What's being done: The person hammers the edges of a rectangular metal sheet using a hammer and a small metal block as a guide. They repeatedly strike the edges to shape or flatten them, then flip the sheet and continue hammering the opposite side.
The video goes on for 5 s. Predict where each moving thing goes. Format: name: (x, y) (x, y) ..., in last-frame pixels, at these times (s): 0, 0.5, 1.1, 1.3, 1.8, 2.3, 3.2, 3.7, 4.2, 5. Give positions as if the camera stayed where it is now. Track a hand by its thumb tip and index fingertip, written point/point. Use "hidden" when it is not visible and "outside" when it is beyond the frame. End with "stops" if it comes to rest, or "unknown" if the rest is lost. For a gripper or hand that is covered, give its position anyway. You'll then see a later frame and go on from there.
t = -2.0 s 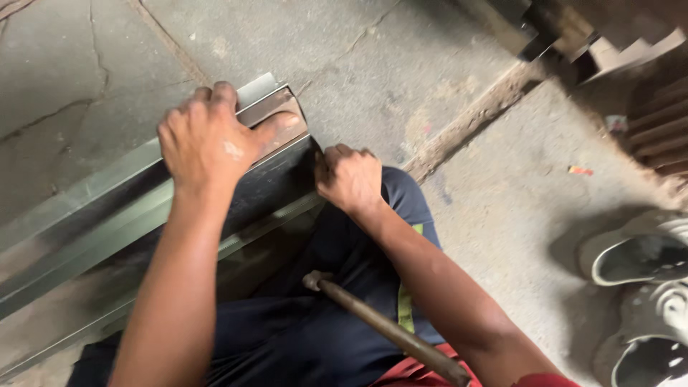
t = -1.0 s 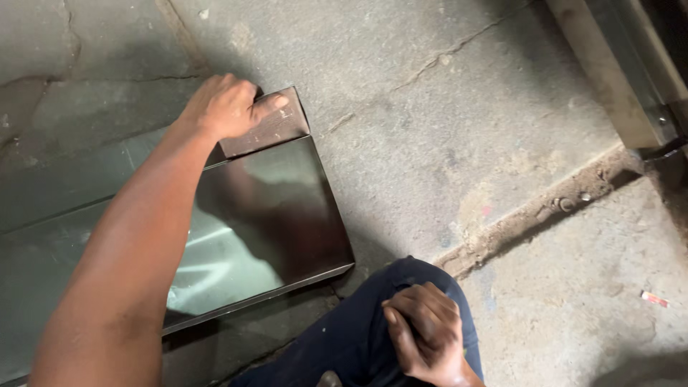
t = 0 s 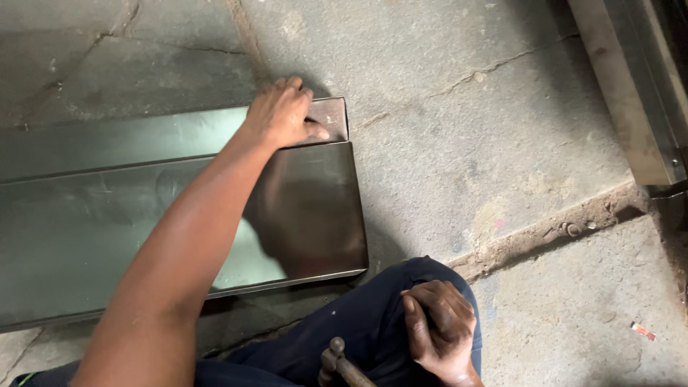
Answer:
folded rectangular metal sheet: (118, 220) (118, 220) (118, 220) (118, 220) (69, 238) (55, 240) (106, 210) (115, 210) (88, 232) (126, 229)
small rusty metal block: (312, 121) (322, 130) (399, 136) (451, 153) (442, 199) stops
wooden-handled ball-peen hammer: (355, 375) (355, 375) (355, 375) (355, 375) outside (339, 307) (340, 209) (393, 205) (386, 218) (400, 184)
left hand: (323, 138)/(301, 103) (331, 143)/(313, 102) (419, 127)/(385, 134) (467, 141)/(441, 149) (287, 305)/(263, 266) (279, 265)/(277, 256) (283, 266)/(277, 256) (288, 261)/(276, 251) (285, 276)/(271, 265) (341, 112)/(332, 110)
right hand: (410, 294)/(409, 295) (410, 293)/(410, 292) (419, 290)/(417, 293) (412, 298)/(415, 302) outside/(352, 366) (309, 265)/(311, 236) (326, 179)/(341, 148) (396, 168)/(380, 169) (392, 176)/(379, 177) (412, 155)/(401, 142)

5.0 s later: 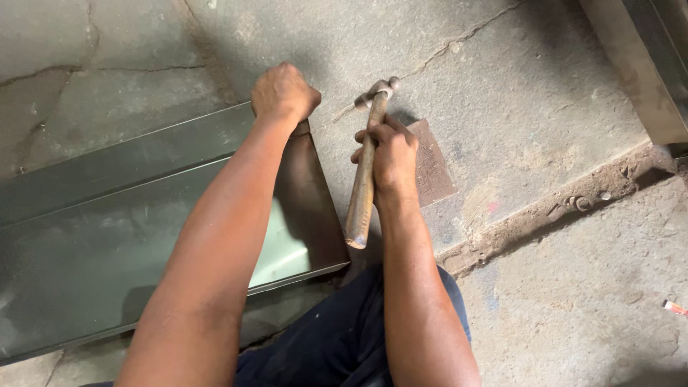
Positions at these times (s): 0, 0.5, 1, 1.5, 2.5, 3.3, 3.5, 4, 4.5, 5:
folded rectangular metal sheet: (118, 242) (109, 235) (86, 243) (94, 256) (91, 251) (56, 274) (62, 271) (58, 270) (44, 293) outside
wooden-handled ball-peen hammer: (368, 161) (346, 173) (339, 164) (323, 165) (327, 186) (261, 208) (278, 209) (266, 177) (332, 141) (424, 117)
left hand: (306, 94)/(300, 93) (283, 73)/(277, 89) (279, 82)/(286, 104) (275, 86)/(275, 110) (270, 80)/(277, 104) (220, 162)/(183, 134) (225, 163)/(184, 127) (224, 162)/(181, 119) (215, 177)/(174, 134) outside
right hand: (378, 128)/(370, 115) (354, 138)/(354, 112) (345, 127)/(339, 110) (335, 130)/(333, 103) (333, 144)/(323, 143) (264, 205)/(248, 153) (273, 204)/(252, 158) (270, 176)/(246, 130) (331, 113)/(349, 72) (440, 79)/(448, 54)

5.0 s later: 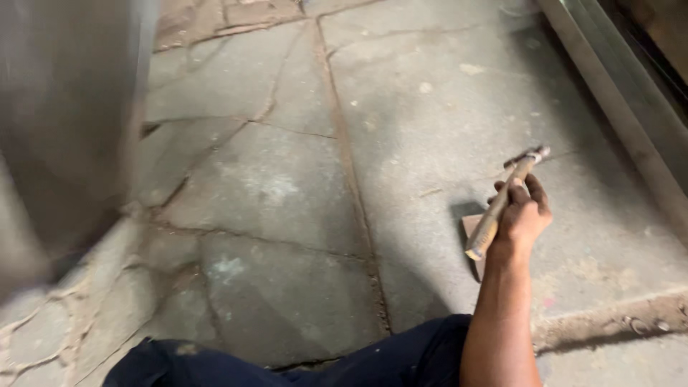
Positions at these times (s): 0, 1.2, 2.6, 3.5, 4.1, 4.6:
folded rectangular metal sheet: (65, 118) hidden (206, 210) (193, 237) (171, 242) (175, 233)
wooden-handled ball-peen hammer: (501, 203) (451, 227) (435, 253) (428, 246) (368, 261) (470, 244)
right hand: (515, 183)/(522, 172) (466, 208)/(448, 200) (434, 231)/(433, 215) (417, 228)/(427, 196) (380, 277)/(365, 227) (470, 234)/(487, 207)

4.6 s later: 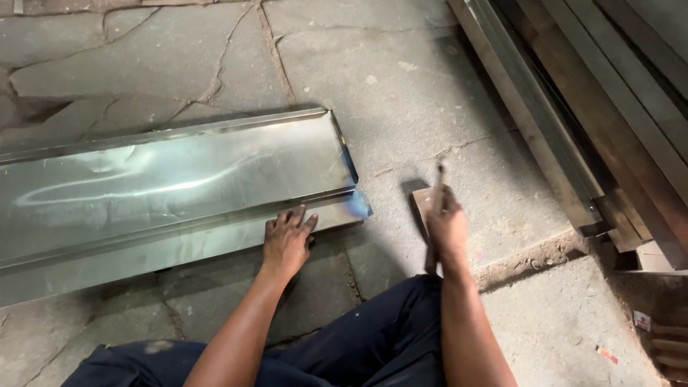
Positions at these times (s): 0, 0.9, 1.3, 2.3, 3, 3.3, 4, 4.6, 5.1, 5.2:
folded rectangular metal sheet: (145, 199) (130, 199) (134, 196) (224, 179) (226, 181) (236, 181) (231, 179) (242, 186) stops
small rusty metal block: (426, 210) (428, 220) (376, 207) (360, 215) (351, 217) (352, 219) (344, 218) stops
wooden-handled ball-peen hammer: (436, 217) (467, 235) stops
left hand: (309, 241)/(316, 215) (311, 240)/(315, 216) (370, 267)/(350, 198) (349, 251)/(353, 209) (345, 251)/(346, 215) (344, 249)/(341, 217) (339, 247)/(321, 209) (337, 245)/(325, 212) (337, 250)/(319, 208) (336, 251)/(320, 209)
right hand: (433, 211)/(446, 188) (411, 222)/(444, 201) (368, 232)/(386, 187) (369, 218)/(364, 215) (374, 223)/(365, 219) (370, 220)/(366, 219) (372, 220)/(369, 219) (381, 221)/(367, 217) stops

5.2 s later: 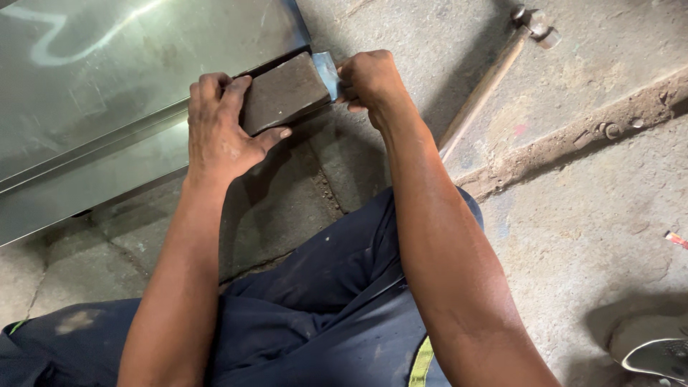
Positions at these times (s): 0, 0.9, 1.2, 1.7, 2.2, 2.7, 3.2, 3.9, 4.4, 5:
folded rectangular metal sheet: (99, 81) (88, 81) (69, 79) (64, 79) (80, 56) (99, 67) (90, 75) (75, 67) (78, 71) (4, 106)
small rusty metal block: (282, 95) (288, 89) (286, 89) (288, 86) (284, 88) (282, 103) (285, 102) (283, 86) (288, 93) (266, 69)
wooden-handled ball-peen hammer: (489, 84) (489, 84) (489, 84) (489, 84) (545, 50) (395, 105) (392, 118) (384, 133) (382, 101) (389, 95)
left hand: (289, 138)/(245, 81) (294, 126)/(264, 95) (293, 124)/(262, 97) (287, 117)/(259, 93) (285, 113)/(258, 92) (286, 116)/(261, 92) (286, 117)/(259, 94) (286, 114)/(258, 94) (294, 120)/(259, 88) (259, 103)/(229, 103)
right hand: (349, 75)/(334, 75) (335, 67)/(336, 72) (318, 71)/(338, 70) (424, 38)/(465, 19) (543, 33)/(526, 16) (373, 75)/(376, 54) (375, 85)/(376, 59) (373, 103)/(374, 79) (363, 69)/(369, 44) (376, 64)/(374, 39)

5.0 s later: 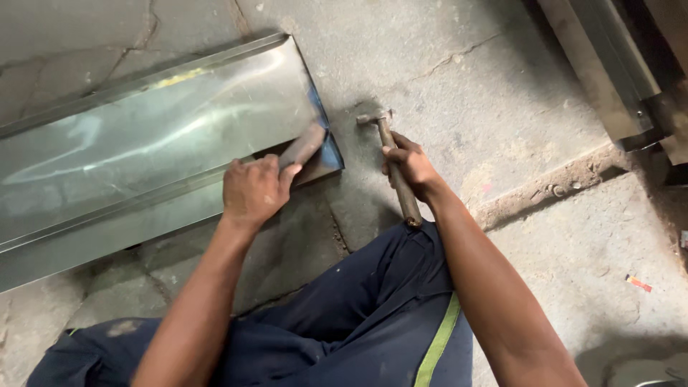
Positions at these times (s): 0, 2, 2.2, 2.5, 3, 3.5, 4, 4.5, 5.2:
folded rectangular metal sheet: (124, 156) (29, 56) (124, 74) (221, 92) (206, 96) (220, 99) (146, 96) (55, 135) (62, 129)
small rusty metal block: (301, 148) (290, 213) stops
wooden-handled ball-peen hammer: (396, 169) (404, 140) (385, 121) (391, 114) (377, 115) (376, 144) (368, 143) (362, 151) (362, 167)
left hand: (297, 169)/(273, 168) (206, 11)/outside unknown
right hand: (386, 148)/(384, 132) (402, 120)/(408, 88) (381, 97)/(390, 55) (377, 106)/(389, 66) (364, 113)/(372, 75) (366, 133)/(372, 95) (362, 127)/(373, 88) (356, 132)/(362, 86) (394, 119)/(403, 116)

